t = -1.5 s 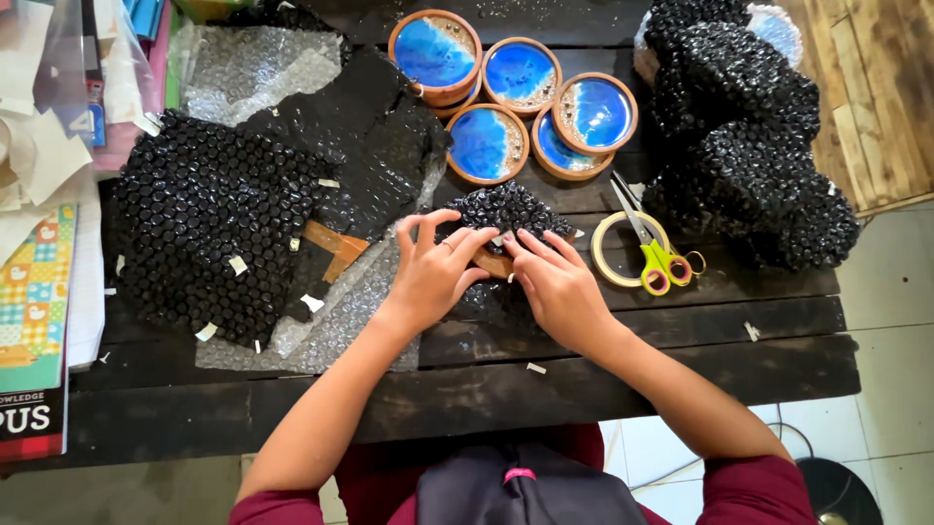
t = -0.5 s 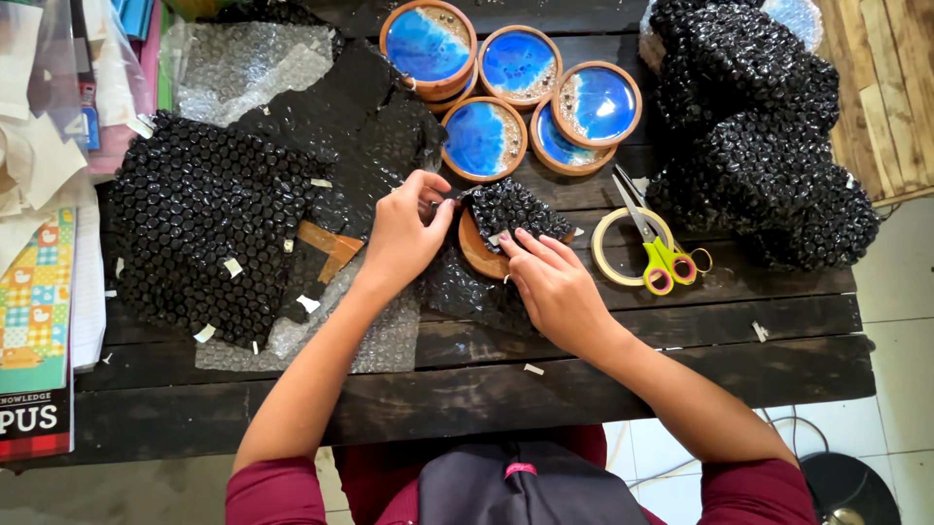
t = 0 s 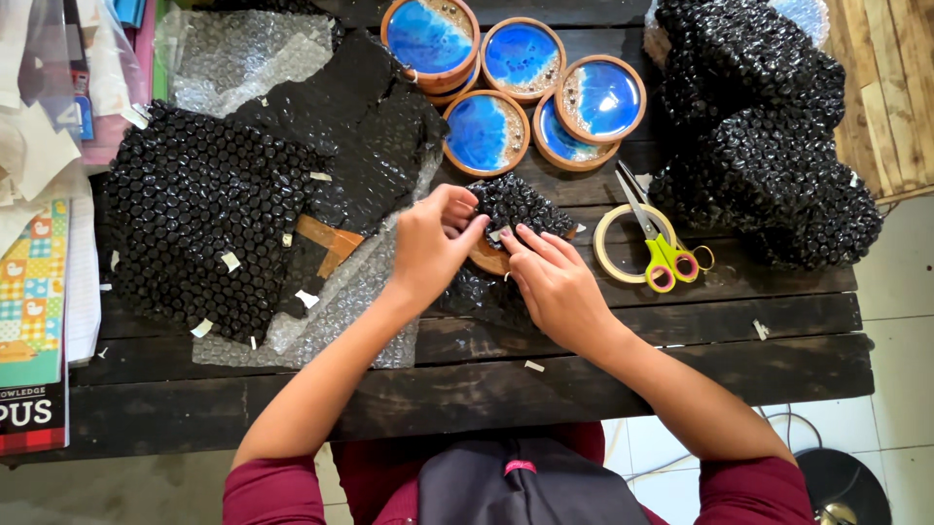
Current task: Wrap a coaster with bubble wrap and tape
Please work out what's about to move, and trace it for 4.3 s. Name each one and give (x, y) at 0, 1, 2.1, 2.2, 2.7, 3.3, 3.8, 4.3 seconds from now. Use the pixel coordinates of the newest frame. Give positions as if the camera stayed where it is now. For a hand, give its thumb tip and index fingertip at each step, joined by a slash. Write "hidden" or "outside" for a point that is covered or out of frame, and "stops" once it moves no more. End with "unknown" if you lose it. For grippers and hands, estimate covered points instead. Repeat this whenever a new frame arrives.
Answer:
left hand: (485, 219)/(473, 204) (433, 209)/(457, 201) (460, 185)/(454, 189) (459, 184)/(452, 188) (453, 224)/(463, 201) (482, 216)/(477, 196) (472, 218)/(482, 201) (478, 227)/(500, 211)

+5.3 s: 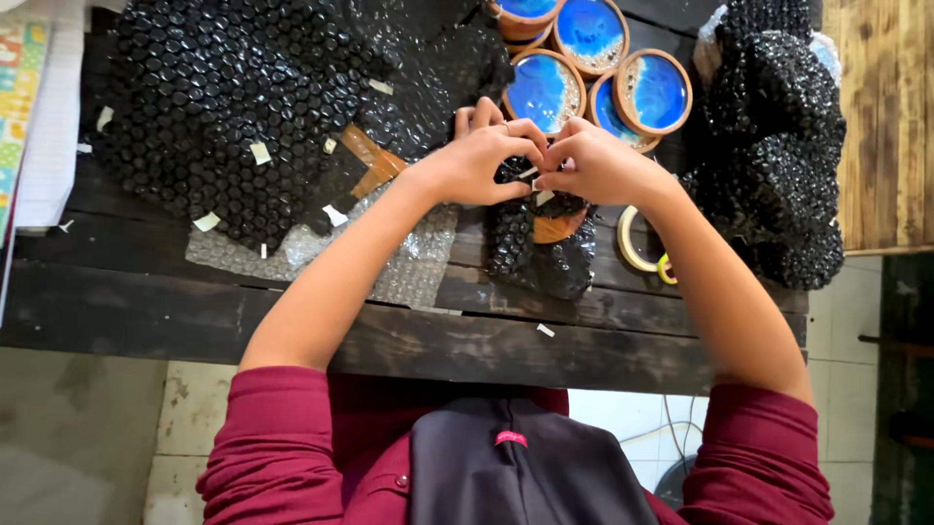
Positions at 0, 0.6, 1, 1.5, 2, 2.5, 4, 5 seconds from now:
black bubble wrap sheet: (540, 227) (552, 226) (560, 226) (570, 224) (569, 223) (575, 229) stops
masking tape roll: (644, 238) (644, 238) (644, 238) (644, 238) (644, 238) (644, 238) (640, 160) (626, 168)
yellow-green handled scissors: (665, 262) (665, 262) (665, 262) (665, 262) (665, 262) (665, 262) (717, 188) (661, 212)
left hand: (530, 193)/(534, 181) (534, 205)/(536, 172) (540, 204)/(542, 171) (536, 207)/(541, 175) (520, 217)/(525, 189) (566, 253)/(575, 190) (653, 182)/(670, 143) (635, 145)/(628, 140)
right hand: (539, 189)/(548, 186) (527, 188)/(540, 173) (529, 183)/(582, 142) (562, 184)/(599, 152) (619, 190)/(627, 178) (593, 208)/(603, 193) (663, 180)/(690, 175) (615, 199)/(652, 188)

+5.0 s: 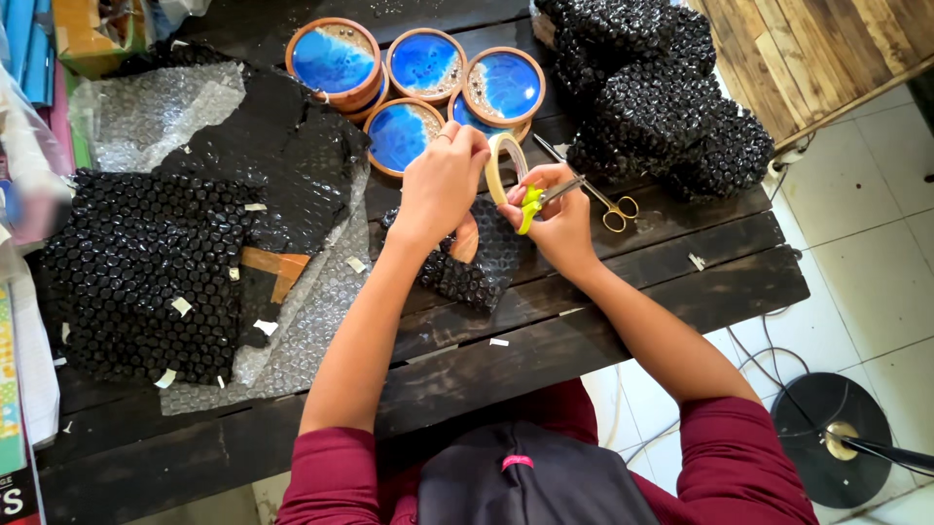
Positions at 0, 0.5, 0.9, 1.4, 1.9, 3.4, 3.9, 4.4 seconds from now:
masking tape roll: (506, 169) (508, 167) (508, 168) (521, 158) (521, 163) (523, 187) (522, 185) (534, 191)
yellow-green handled scissors: (544, 198) (549, 193) (546, 191) (564, 178) (559, 185) (602, 188) (575, 173) (581, 189)
left hand: (491, 152)/(483, 150) (493, 157)/(483, 149) (484, 146)/(476, 158) (500, 144)/(507, 139) (503, 144)/(505, 145) (535, 157)/(528, 166) (535, 156)/(528, 165) (533, 146)/(528, 158)
right hand: (496, 207)/(524, 182) (502, 204)/(530, 179) (501, 206)/(529, 185) (516, 191)/(544, 172) (510, 198)/(539, 178) (616, 217)/(625, 180) (600, 196)/(595, 172) (579, 245)/(595, 175)

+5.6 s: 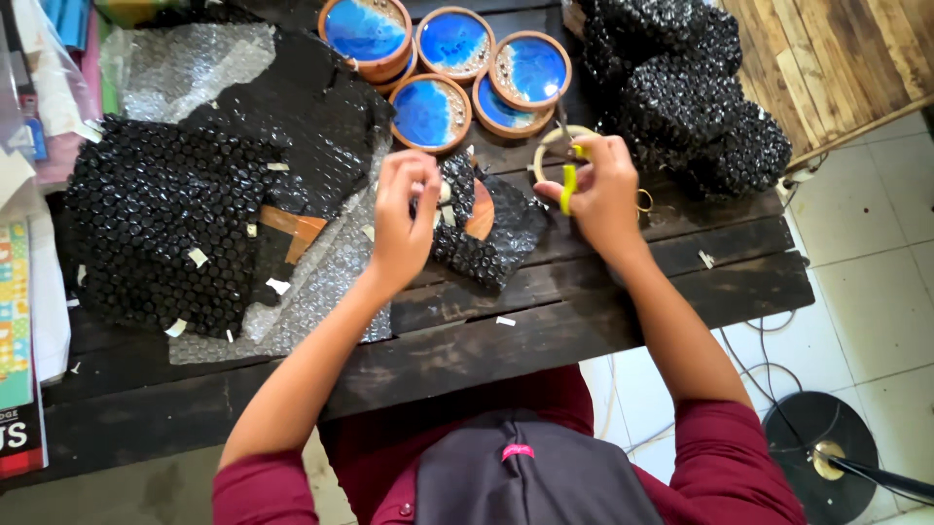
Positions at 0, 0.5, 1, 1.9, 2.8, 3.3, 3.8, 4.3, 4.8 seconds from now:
wooden coaster: (468, 213) (468, 213) (468, 213) (469, 215) (455, 224) (449, 235) stops
black bubble wrap sheet: (476, 223) (476, 223) (476, 223) (469, 221) (452, 233) (445, 244) (442, 244) (444, 242) (451, 239)
yellow-green handled scissors: (569, 155) (585, 167) stops
small piece of masking tape: (442, 191) (450, 242) (458, 230) (478, 192) (481, 210) (480, 217) (475, 217) (472, 220) (503, 193)
left hand: (434, 175)/(437, 181) (443, 231)/(443, 233) (453, 221)/(451, 224) (451, 186)/(453, 182) (437, 187)/(434, 172) (433, 196)/(426, 173) (435, 201)/(423, 174) (418, 277)/(408, 259) (445, 267)/(420, 252)
right hand: (538, 190)/(577, 148) (588, 201)/(611, 182) (457, 235)/(461, 224) (487, 183)/(482, 181) (482, 210)/(482, 210) (478, 216)/(476, 215) (476, 218)/(476, 218) (473, 220)/(472, 220) (510, 193)/(509, 188)

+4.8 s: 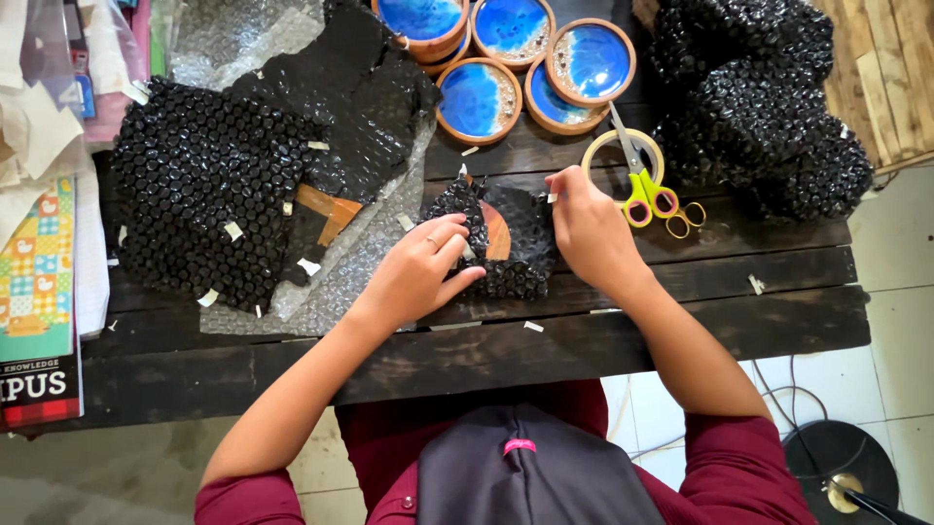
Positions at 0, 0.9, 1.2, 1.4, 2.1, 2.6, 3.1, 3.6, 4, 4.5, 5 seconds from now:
small piece of masking tape: (552, 198) (537, 193) (501, 177) (488, 179) (494, 177) (503, 190) (545, 211) (548, 218) (514, 247) (556, 219) (471, 204)
left hand: (484, 271)/(459, 252) (480, 250)/(470, 244) (482, 241)/(472, 237) (482, 240)/(471, 234) (482, 244)/(466, 215) (481, 243)/(462, 214) (477, 241)/(461, 222) (477, 242)/(459, 221) (477, 247)/(469, 180) (477, 246)/(458, 195) (464, 238)/(451, 198)
right hand: (559, 199)/(559, 194) (542, 189)/(540, 191) (500, 174)/(500, 176) (489, 174)/(486, 173) (494, 172)/(490, 174) (509, 193)/(494, 196) (552, 214)/(551, 205) (549, 224)/(546, 219) (514, 249)/(513, 244) (558, 219)/(560, 217) (471, 198)/(477, 196)

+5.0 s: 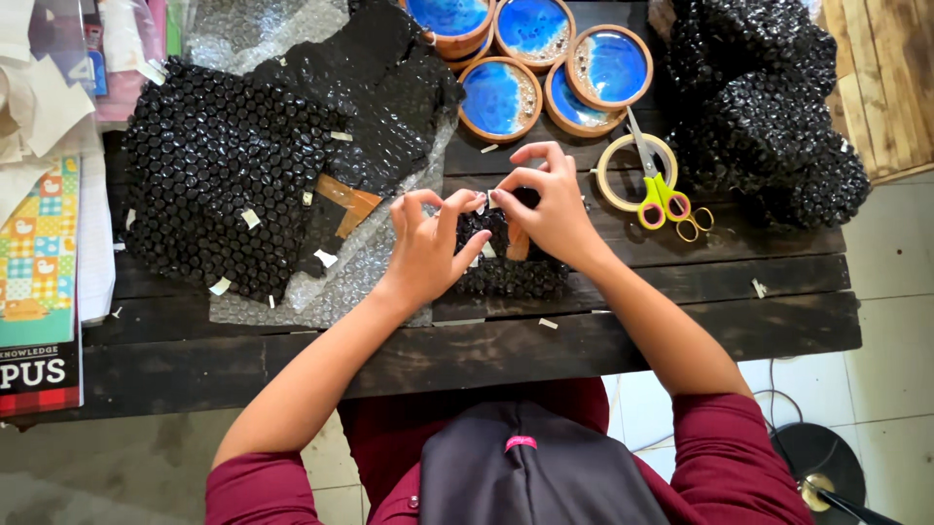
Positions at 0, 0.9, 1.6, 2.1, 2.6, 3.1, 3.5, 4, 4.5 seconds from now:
wooden coaster: (505, 238) (504, 240) (504, 239) (505, 241) (504, 241) (496, 225) (490, 207) (493, 208) (497, 232)
black bubble wrap sheet: (509, 244) (508, 247) (509, 245) (509, 248) (507, 247) (502, 224) (493, 204) (496, 206) (505, 220)
small piece of masking tape: (493, 200) (489, 207) (480, 205) (482, 211) (488, 210) (473, 205) (458, 206) (465, 210) (466, 251)
left hand: (485, 233)/(475, 193) (482, 233)/(470, 204) (484, 237)/(469, 205) (484, 238)/(471, 203) (482, 239)/(475, 205) (487, 249)/(475, 204) (477, 234)/(454, 199) (475, 238)/(453, 189) (499, 260)/(484, 198)
right hand: (494, 194)/(499, 193) (487, 195)/(496, 195) (514, 204)/(488, 208) (506, 213)/(493, 206) (529, 221)/(504, 202) (525, 272)/(521, 232) (527, 210)/(531, 204) (531, 212)/(572, 157) (531, 227)/(548, 193)

